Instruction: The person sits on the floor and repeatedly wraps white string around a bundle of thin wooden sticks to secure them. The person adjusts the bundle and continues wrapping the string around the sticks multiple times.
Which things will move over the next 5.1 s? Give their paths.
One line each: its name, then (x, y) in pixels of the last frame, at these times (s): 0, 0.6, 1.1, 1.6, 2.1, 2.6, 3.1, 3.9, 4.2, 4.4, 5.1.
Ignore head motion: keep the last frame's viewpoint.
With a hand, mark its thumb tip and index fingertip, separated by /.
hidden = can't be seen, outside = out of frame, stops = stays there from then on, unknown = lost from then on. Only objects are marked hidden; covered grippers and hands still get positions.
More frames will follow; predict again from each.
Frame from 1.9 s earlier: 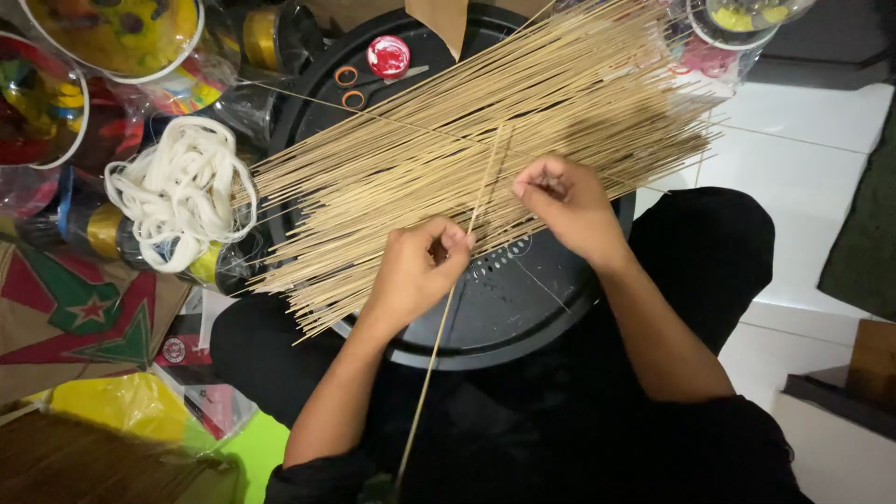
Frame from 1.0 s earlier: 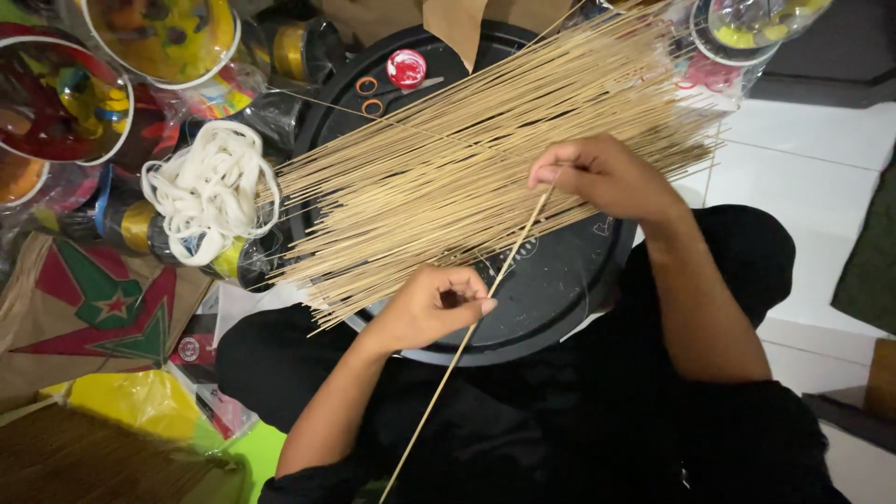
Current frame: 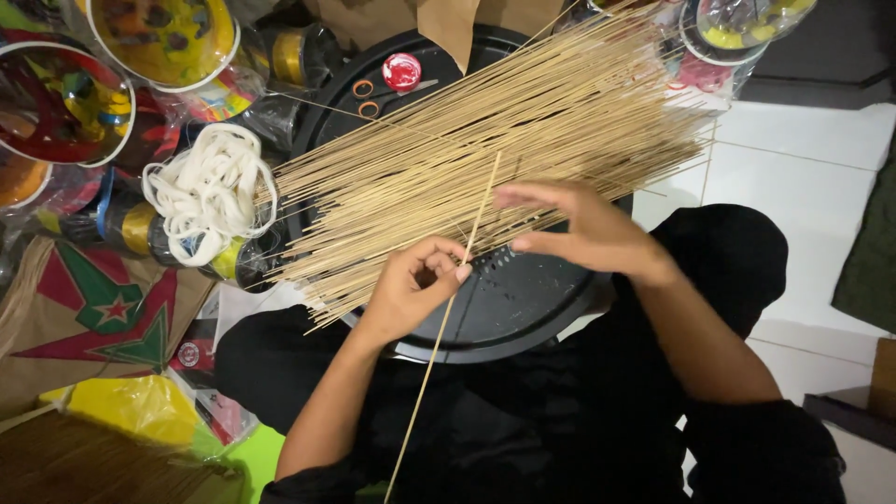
thin bamboo stick: (442, 326) (443, 318) (443, 321) (442, 302) (443, 301) (427, 297) (429, 300) (424, 294) (419, 288) (408, 282) (349, 266)
thin bamboo stick: (451, 143) (451, 143) (451, 143) (451, 143) (451, 143) (451, 143) (451, 143) (451, 143) (447, 147) (450, 148) (583, 143)
thin white string: (470, 291) (476, 256) (482, 252) (485, 253) (485, 248) (475, 236) (474, 240) (499, 252) (510, 261) (506, 261) (480, 280)
left hand: (466, 276)/(469, 262) (467, 258)/(471, 258) (472, 261)/(472, 259) (472, 251)/(485, 265) (469, 248)/(484, 259) (446, 239)/(463, 248) (449, 239)/(464, 245) (440, 238)/(460, 241) (433, 234)/(452, 235) (420, 228)/(439, 229) (339, 191)/(355, 193)
right hand: (515, 247)/(496, 192) (494, 239)/(478, 248) (500, 241)/(487, 241) (498, 243)/(483, 242) (500, 240)/(488, 240) (508, 238)/(488, 242) (508, 239)/(487, 241) (519, 242)/(510, 251) (520, 172)/(525, 163) (524, 167)/(533, 167) (666, 145)/(671, 134)

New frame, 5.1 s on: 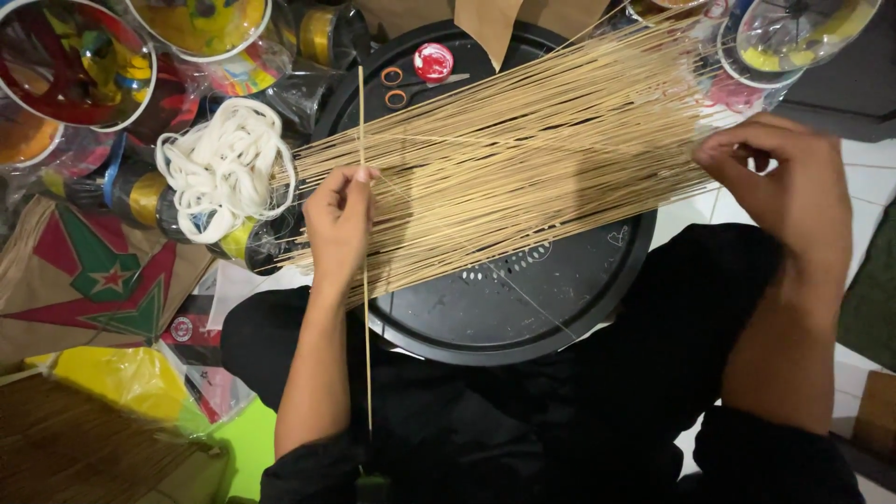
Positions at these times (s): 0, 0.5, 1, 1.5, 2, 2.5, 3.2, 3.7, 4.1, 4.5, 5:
thin bamboo stick: (365, 252) (358, 254) (353, 247) (389, 258) (411, 263) (429, 273) (430, 281) (430, 279) (428, 283) (431, 287) (435, 295)
thin bamboo stick: (616, 147) (642, 176) (630, 181) (522, 181) (414, 185) (394, 188) (396, 190) stops
thin white string: (497, 277) (491, 275) (478, 271) (488, 273) (485, 271) (488, 273) (490, 279) stops
left hand: (362, 175)/(377, 178) (353, 169)/(364, 172) (348, 169)/(352, 168) (387, 175)/(402, 169) (424, 192)/(417, 178) (456, 213)/(425, 195) (456, 216)/(439, 200) (453, 212)/(451, 202) (452, 213)/(450, 206) (455, 216)/(441, 198) (455, 214)/(452, 201)
right hand: (697, 156)/(704, 146) (738, 182)/(743, 171) (678, 191)/(682, 173) (593, 192)/(590, 180) (515, 202)/(506, 196) (494, 202)/(484, 199) (494, 205)/(484, 202) (492, 209)/(480, 206) stops

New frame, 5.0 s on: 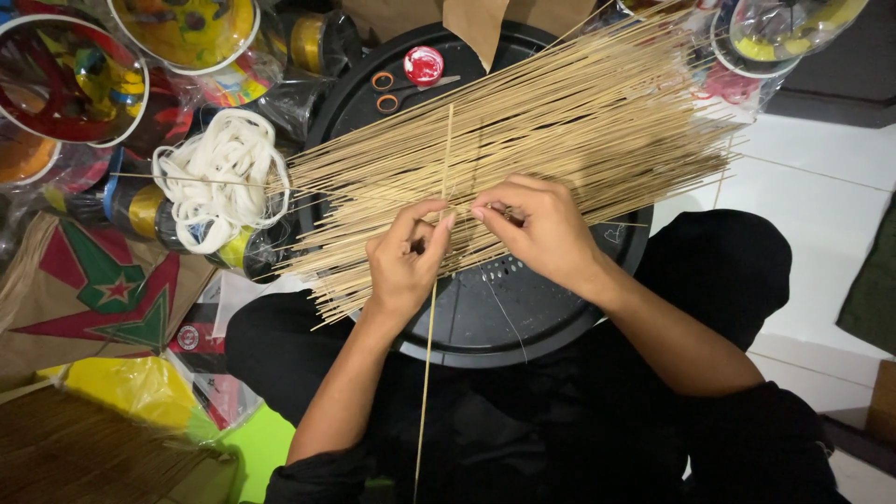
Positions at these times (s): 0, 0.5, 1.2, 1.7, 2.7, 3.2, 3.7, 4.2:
thin bamboo stick: (433, 300) (431, 297) (441, 294) (441, 299) (438, 303) (444, 309) (442, 305) (454, 302)
thin bamboo stick: (392, 200) (393, 200) (387, 207) (379, 212) (387, 211) (383, 217) (382, 219) (387, 213)
left hand: (450, 218)/(446, 205) (451, 221)/(445, 214) (462, 230)/(444, 229) (470, 235)/(451, 236) (473, 239)/(454, 241) (475, 247)/(458, 248) (476, 245)/(456, 244) (469, 237)/(470, 234)

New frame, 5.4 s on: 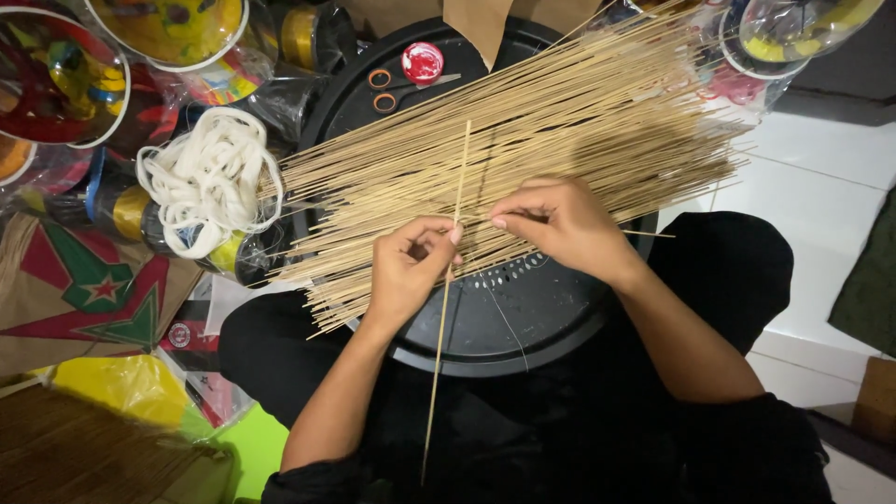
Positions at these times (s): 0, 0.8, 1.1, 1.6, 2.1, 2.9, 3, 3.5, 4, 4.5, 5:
thin bamboo stick: (445, 301) (448, 295) (446, 297) (436, 299) (435, 300) (430, 287) (434, 287) (421, 287) (404, 285) (368, 287) (436, 334)
thin bamboo stick: (399, 211) (399, 221) (399, 221) (414, 214) (416, 218) (447, 231) (455, 233) (439, 230) (405, 217) (370, 216) (461, 265)
thin white string: (490, 288) (491, 292) (491, 293) (491, 291) (490, 292) (501, 291) (504, 291) (510, 276) (483, 226) (475, 193) (489, 210)
left hand: (457, 237)/(460, 228) (449, 230)/(452, 230) (450, 232)/(451, 228) (449, 229)/(449, 226) (446, 231)/(447, 227) (450, 240)/(453, 234) (454, 243)/(459, 236) (443, 242)/(447, 235) (432, 236)/(435, 227) (393, 241)/(398, 229) (482, 303)/(488, 301)
right hand: (507, 224)/(490, 214) (504, 229)/(488, 221) (507, 227)/(491, 219) (507, 232)/(492, 224) (507, 234)/(493, 230) (577, 205)/(559, 194) (543, 231)/(503, 188) (505, 229)/(492, 235) (520, 216)/(513, 224) (554, 159)/(550, 161) (491, 123)/(485, 119)

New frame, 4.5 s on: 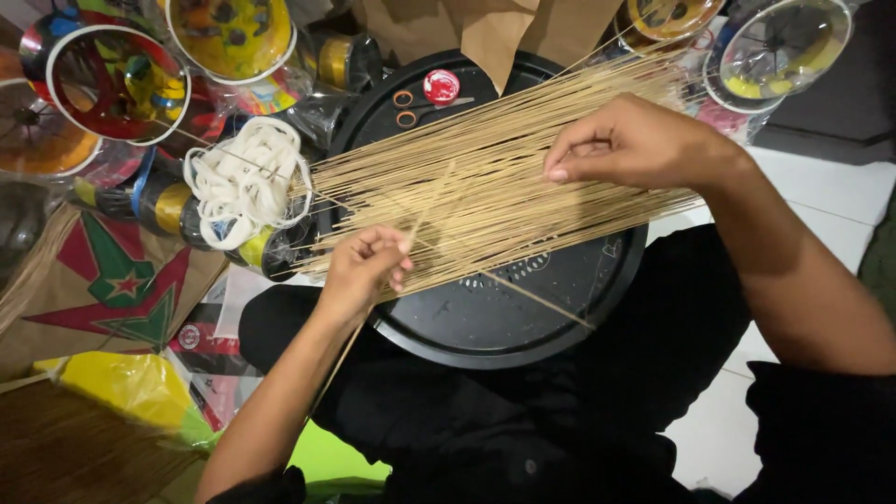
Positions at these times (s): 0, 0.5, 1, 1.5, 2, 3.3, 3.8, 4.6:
thin bamboo stick: (378, 291) (440, 336) (415, 334) (422, 293) (434, 283) (440, 278) (435, 273) (291, 238)
thin bamboo stick: (385, 225) (467, 273) (455, 275) (436, 242) (446, 240) (450, 233) (446, 227) (298, 149)
thin white string: (483, 209) (496, 223) (476, 243) (460, 244) (466, 249) (465, 240) (460, 243) (481, 183)
left hand: (404, 250)/(409, 240) (485, 309)/(490, 308) (465, 293)/(472, 284) (443, 257)/(447, 251) (454, 253)/(457, 248) (458, 237)/(458, 230) (453, 230)/(452, 226) (338, 182)/(338, 178)
right hand: (555, 180)/(551, 183) (502, 146)/(496, 142) (483, 210)/(474, 205) (485, 238)/(452, 211) (471, 252)/(464, 246) (467, 247)/(463, 240) (472, 257)/(453, 247) (642, 198)/(624, 201)

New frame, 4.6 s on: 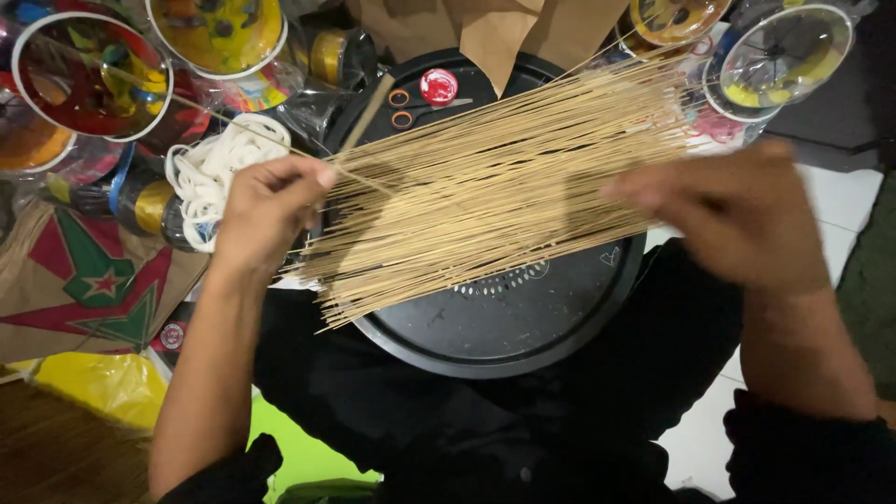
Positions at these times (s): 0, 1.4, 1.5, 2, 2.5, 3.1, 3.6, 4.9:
thin bamboo stick: (280, 238) (392, 276) (392, 274) (389, 264) (384, 249) (357, 269) (371, 282) (377, 285)
thin bamboo stick: (287, 146) (435, 227) (433, 219) (423, 192) (414, 173) (410, 202) (439, 225) (428, 226)
thin white string: (476, 182) (455, 232) (452, 221) (444, 207) (446, 200) (479, 177) (452, 214) (479, 189)
left hand: (328, 180)/(328, 175) (441, 258)/(439, 257) (438, 242)/(436, 243) (433, 214)/(437, 204) (430, 192)/(426, 184) (420, 226)/(422, 227) (437, 254)/(440, 244) (443, 261)/(446, 261)
right hand: (640, 200)/(622, 203) (470, 190)/(440, 162) (469, 227)/(446, 192) (450, 227)/(433, 224) (466, 231)/(440, 218) (559, 134)/(540, 145) (455, 181)/(444, 189) (539, 88)/(511, 92)

